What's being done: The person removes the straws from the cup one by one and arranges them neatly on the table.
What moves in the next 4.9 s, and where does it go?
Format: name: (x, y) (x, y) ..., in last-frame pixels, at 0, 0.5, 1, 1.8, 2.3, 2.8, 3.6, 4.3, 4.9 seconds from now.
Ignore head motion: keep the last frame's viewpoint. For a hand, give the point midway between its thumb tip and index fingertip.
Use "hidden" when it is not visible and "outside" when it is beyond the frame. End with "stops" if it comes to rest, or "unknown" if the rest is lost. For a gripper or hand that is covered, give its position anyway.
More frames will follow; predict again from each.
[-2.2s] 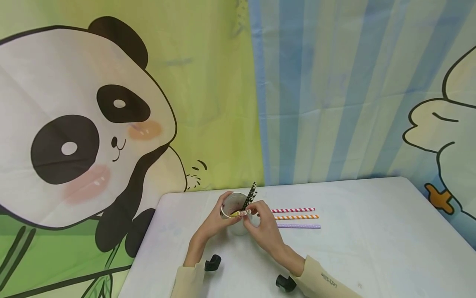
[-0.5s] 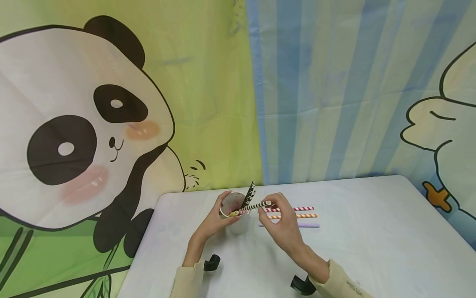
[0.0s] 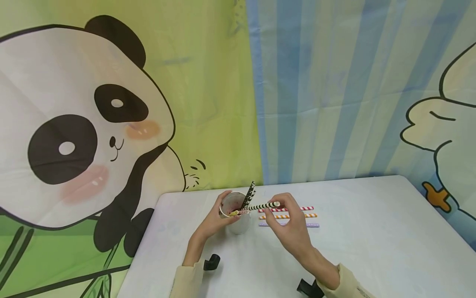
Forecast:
thick black-and-white striped straw: (262, 206) (273, 214) (275, 230) (287, 231) (290, 232) stops
right hand: (264, 208) (267, 213) (259, 232) (269, 230) (273, 231) (274, 232) (273, 232) (265, 229) (256, 225)

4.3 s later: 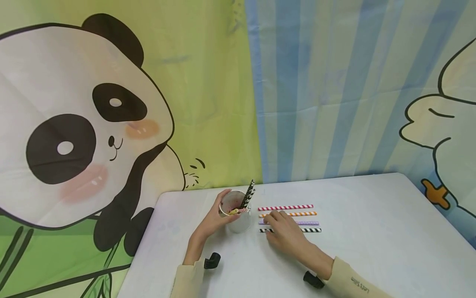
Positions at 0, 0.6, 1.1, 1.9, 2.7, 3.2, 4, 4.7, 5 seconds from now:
pink-and-white striped straw: (242, 210) (242, 210) (242, 210) (243, 211) (245, 209) (248, 207) (253, 204) (270, 206) (276, 216)
right hand: (265, 228) (256, 224) (248, 217) (240, 213) (242, 212) (245, 210) (255, 207) (265, 209) (265, 210)

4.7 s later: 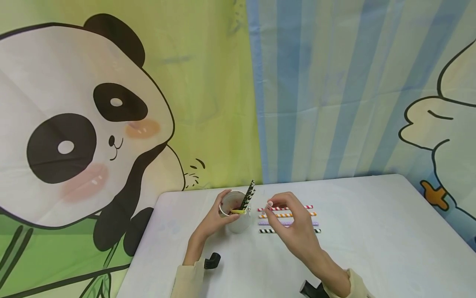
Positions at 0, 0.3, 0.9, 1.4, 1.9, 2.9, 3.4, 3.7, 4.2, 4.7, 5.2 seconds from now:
pink-and-white striped straw: (270, 206) (277, 216) (285, 224) (294, 240) stops
right hand: (265, 209) (266, 211) (264, 224) (270, 240) (270, 242) (269, 241) (264, 239) (254, 228) (241, 214) stops

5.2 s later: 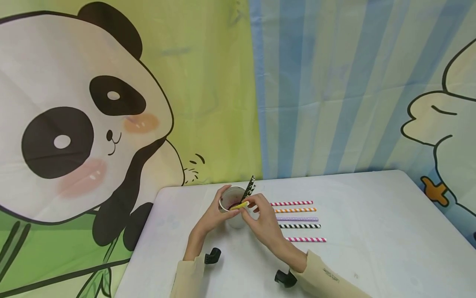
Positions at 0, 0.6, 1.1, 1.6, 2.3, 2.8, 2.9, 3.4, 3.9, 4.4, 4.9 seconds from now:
yellow patterned straw: (240, 205) (248, 201) (261, 198) (273, 212) (289, 243) (298, 254) stops
right hand: (240, 207) (248, 202) (257, 202) (261, 209) (270, 243) (278, 254) (278, 255) (277, 254) (277, 254) (277, 254) (265, 240)

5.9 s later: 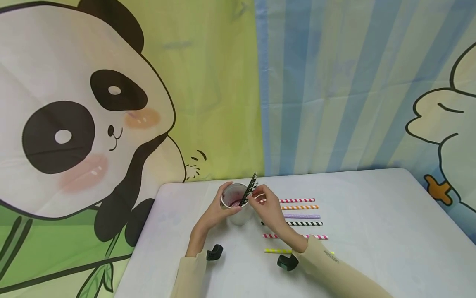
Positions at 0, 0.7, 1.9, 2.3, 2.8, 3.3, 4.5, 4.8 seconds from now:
thin black-and-white striped straw: (251, 191) (251, 191) (268, 186) (278, 187) (294, 190) (308, 197) (340, 201) (345, 202)
right hand: (248, 197) (247, 197) (267, 188) (280, 188) (292, 190) (301, 196) (334, 204) (335, 204)

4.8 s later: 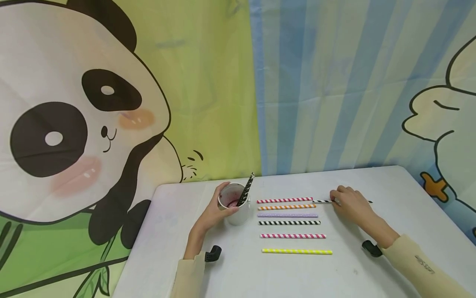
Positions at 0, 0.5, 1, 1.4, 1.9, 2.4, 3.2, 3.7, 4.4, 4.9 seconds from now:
right hand: (333, 203) (332, 202) (333, 203) (333, 202) (327, 201) (310, 199) (262, 196) (247, 194) (245, 193) (250, 187)

